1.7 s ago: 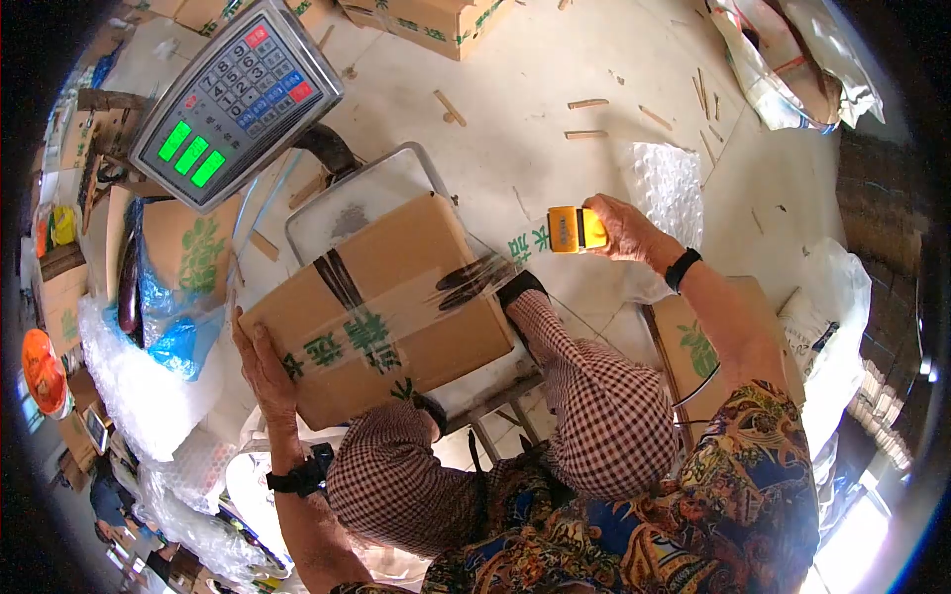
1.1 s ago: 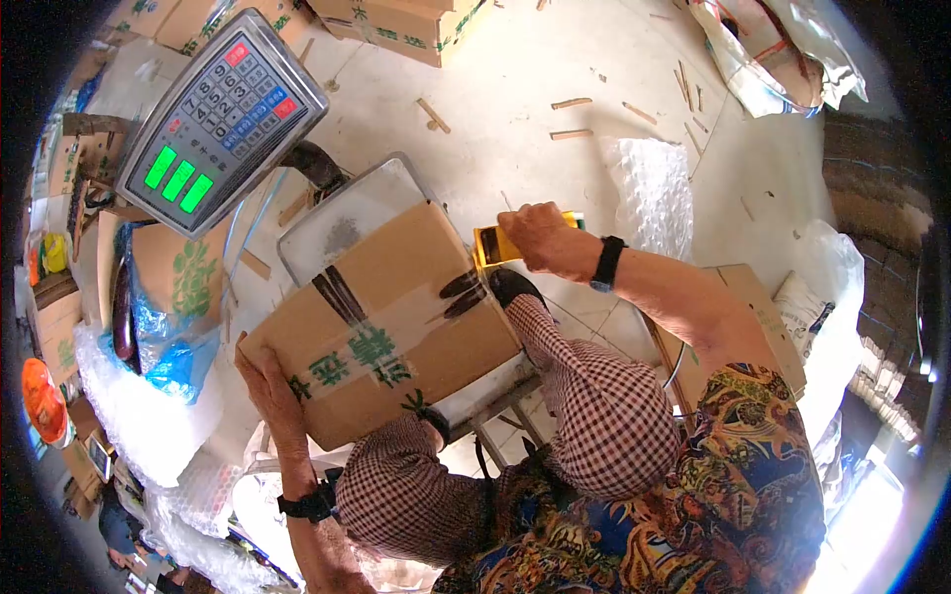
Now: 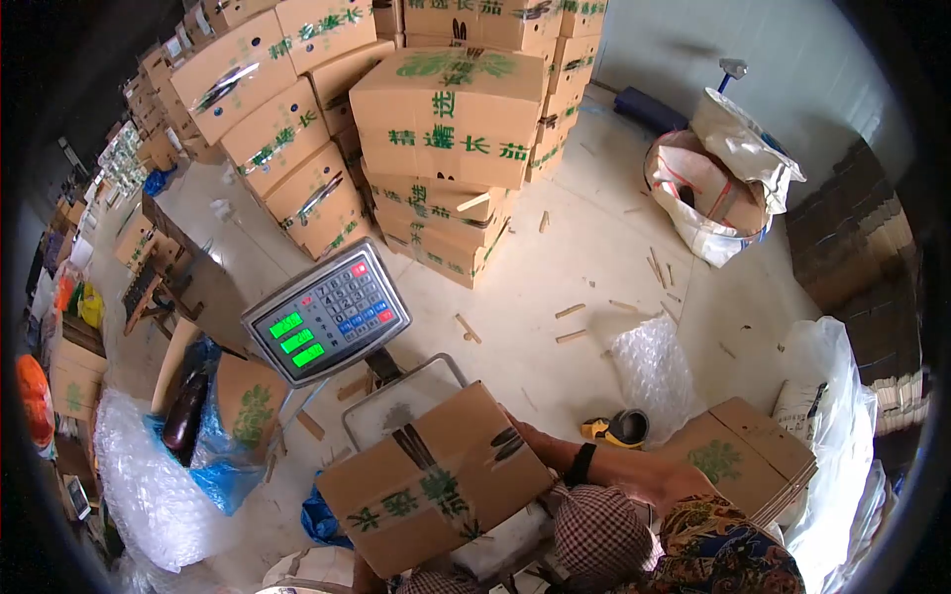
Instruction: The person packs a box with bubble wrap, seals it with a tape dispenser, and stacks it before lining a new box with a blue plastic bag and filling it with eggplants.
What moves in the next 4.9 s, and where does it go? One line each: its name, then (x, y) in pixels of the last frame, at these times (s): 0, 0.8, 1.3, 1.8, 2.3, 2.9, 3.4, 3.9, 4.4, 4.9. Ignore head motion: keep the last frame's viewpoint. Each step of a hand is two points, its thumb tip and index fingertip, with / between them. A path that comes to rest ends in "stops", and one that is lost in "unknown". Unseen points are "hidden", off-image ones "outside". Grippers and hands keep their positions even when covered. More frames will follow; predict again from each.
sealed cardboard box with green print: (434, 478) (446, 447) (416, 310) (430, 45) (435, 48) (432, 56) (386, 52) stops
sealed cardboard box with green print: (438, 205) (438, 205) (438, 205) (438, 205) (438, 205) (438, 205) (438, 205) (451, 210) (492, 189) (490, 185)
right hand: (500, 419)/(481, 422) (533, 425)/(503, 418) (592, 320)/(535, 322) (561, 72)/(552, 77) (534, 102)/(557, 61) (494, 146)/(525, 115) (499, 177)/(531, 154) (473, 224)/(506, 188) (465, 226)/(497, 188) (495, 189)/(497, 209)

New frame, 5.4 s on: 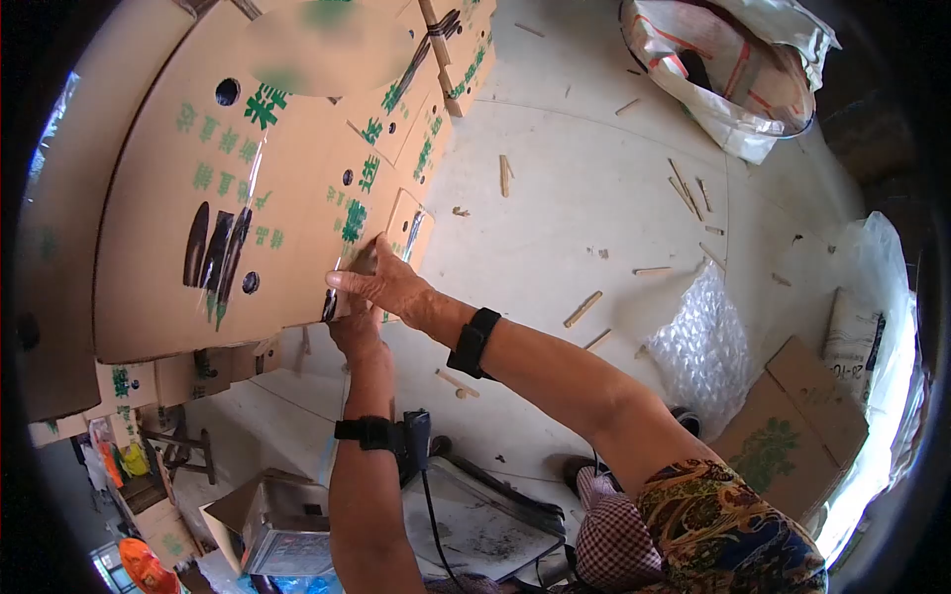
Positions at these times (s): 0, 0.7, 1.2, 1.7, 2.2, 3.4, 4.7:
sealed cardboard box with green print: (354, 226) (336, 253) stops
left hand: (357, 276)/(340, 275) (456, 358)/(456, 344) outside/(471, 591) unknown
right hand: (329, 276)/(368, 240) (492, 342)/(486, 320) (574, 535)/(580, 497) unknown

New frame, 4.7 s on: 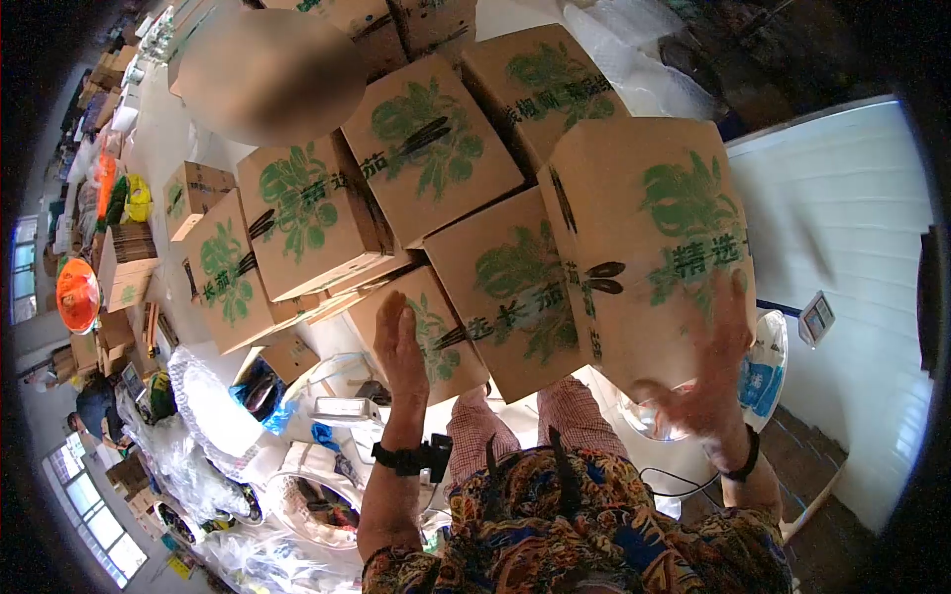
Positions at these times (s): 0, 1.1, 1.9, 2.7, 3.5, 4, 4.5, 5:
sealed cardboard box with green print: (654, 252) (621, 97) (607, 54) stops
sealed cardboard box with green print: (416, 334) (416, 334) (425, 371) (418, 119) (394, 231) stops
sealed cardboard box with green print: (437, 313) (437, 313) (437, 313) (437, 313) (437, 313) (445, 318) (389, 418) (620, 343)
left hand: (406, 310)/(400, 292) (471, 217)/(471, 193) (357, 362)/(349, 352) (334, 120)/(332, 86) (355, 317)/(360, 308) (381, 295)/(375, 290) (287, 426)/(288, 410) (469, 409)/(451, 343)
right hand: (651, 363)/(699, 289) (708, 104)/(701, 88) (463, 404)/(466, 387) (520, 166)/(507, 182) (435, 423)/(437, 408) (467, 335)/(466, 333) (433, 472)/(461, 430) (682, 481)/(688, 452)

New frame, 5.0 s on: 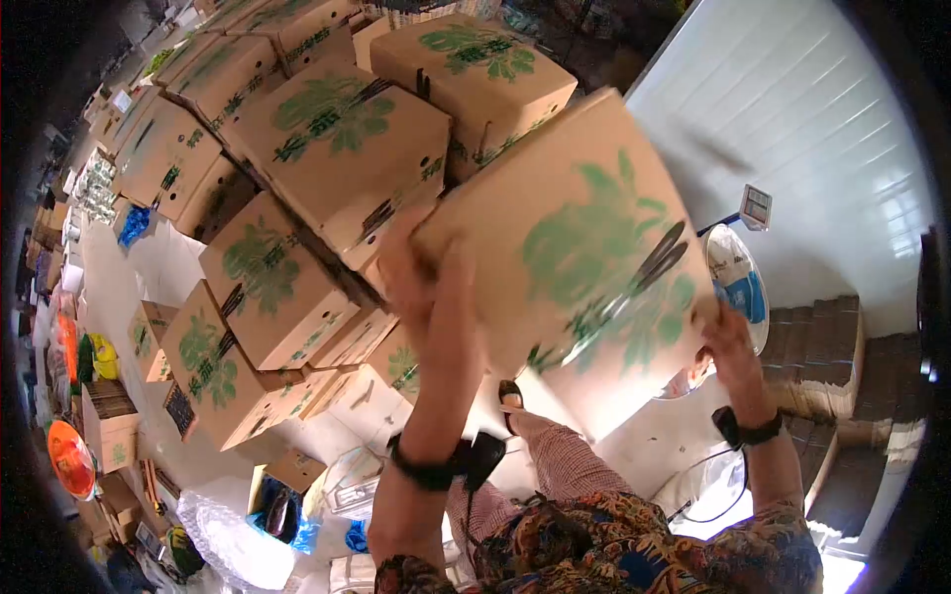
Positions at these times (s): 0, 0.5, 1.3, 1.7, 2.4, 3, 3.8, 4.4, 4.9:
sealed cardboard box with green print: (580, 267) (588, 173) hidden hidden (566, 187) stops
sealed cardboard box with green print: (398, 364) (398, 364) (398, 364) (415, 378) (406, 429) (207, 323) (251, 261) (271, 266) hidden
left hand: (455, 269)/(420, 223) (560, 146)/(519, 122) (386, 396)/(382, 392) (401, 391)/(394, 393) (413, 466)/(399, 458) (161, 405)/(160, 374) (219, 340)/(230, 329) (239, 359)/(253, 341) (339, 468)/(336, 453)
right hand: (703, 320)/(693, 307) (681, 187)/(671, 187) (471, 393)/(473, 394) (453, 387)/(464, 377) (454, 441)/(455, 421) (244, 332)/(266, 237) (326, 307)/(333, 271) (344, 299)/(338, 278) (431, 407)/(419, 394)

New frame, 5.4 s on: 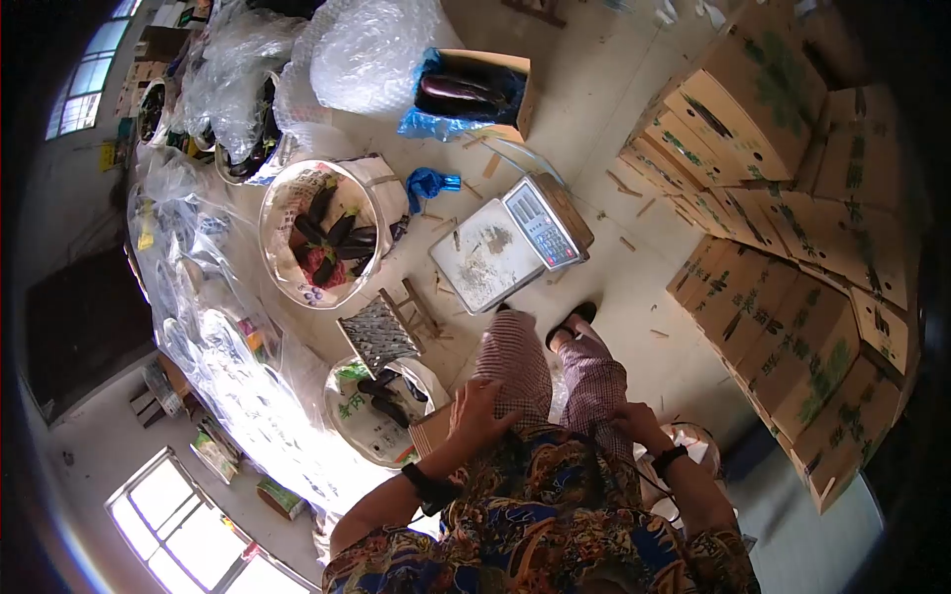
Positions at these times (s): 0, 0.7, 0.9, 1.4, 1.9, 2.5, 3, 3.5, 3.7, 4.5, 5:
foldable empty cardboard box: (473, 435) (473, 435) (473, 435) (473, 435) (473, 435) (473, 435) (473, 435) (466, 437) (464, 442) (461, 473) (470, 392)
left hand: (513, 413)/(499, 383) (351, 397)/(352, 402) (312, 385)/(304, 391) (428, 249)/(431, 229) (456, 240)/(463, 225) (445, 226)/(458, 219) (421, 276)/(434, 262) (406, 445)/(420, 446) (421, 442)/(437, 440) (447, 456)/(448, 456) (418, 391)/(422, 387)
right hand: (610, 424)/(613, 413) (490, 441)/(492, 436) (425, 444)/(430, 440) (494, 326)/(504, 329) (498, 283)/(516, 295) (498, 307)/(508, 311) (465, 473)/(471, 470) (427, 451)/(432, 446) (429, 450)/(434, 448) (429, 471)/(422, 495) (439, 444)/(444, 451)

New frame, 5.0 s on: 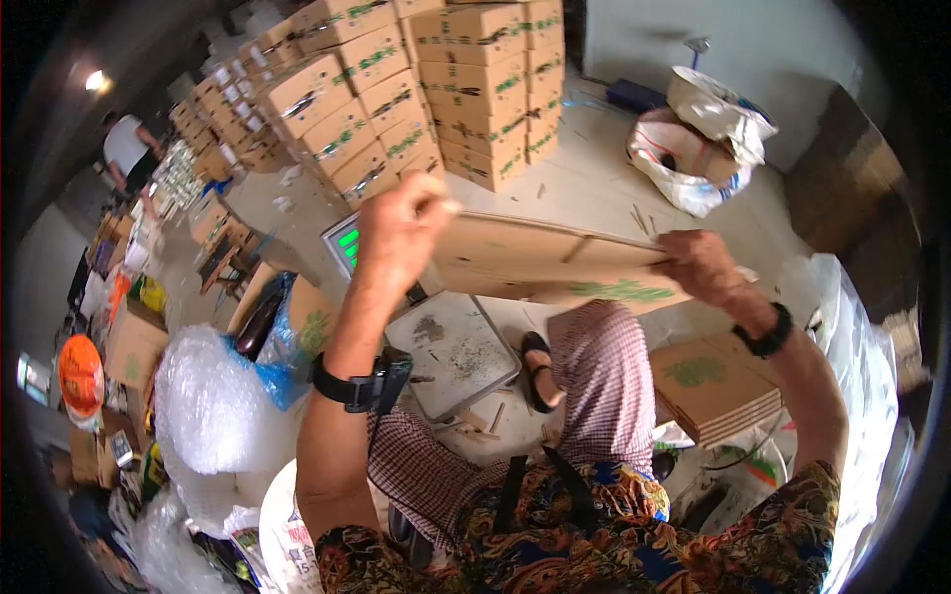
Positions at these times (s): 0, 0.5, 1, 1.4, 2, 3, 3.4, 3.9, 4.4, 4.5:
foldable empty cardboard box: (557, 264) (465, 350) (436, 365) (445, 347) (450, 327) (458, 342) (451, 328) (438, 328) (438, 334) (440, 338)
left hand: (449, 204)/(440, 197) (375, 263)/(360, 263) (339, 319)/(337, 312) (421, 362)/(399, 327) (409, 352)/(376, 327) (397, 307)/(392, 293) (379, 304)/(375, 300) (364, 296)/(363, 293) (376, 300)/(369, 298) (381, 300)/(370, 296)
right hand: (657, 273)/(666, 258) (459, 342)/(468, 326) (450, 351)/(447, 338) (449, 309)/(432, 289) (424, 337)/(402, 327) (495, 304)/(514, 280) (485, 263)/(491, 248) (480, 271)/(481, 255) (471, 283)/(471, 263) (471, 289)/(472, 270)

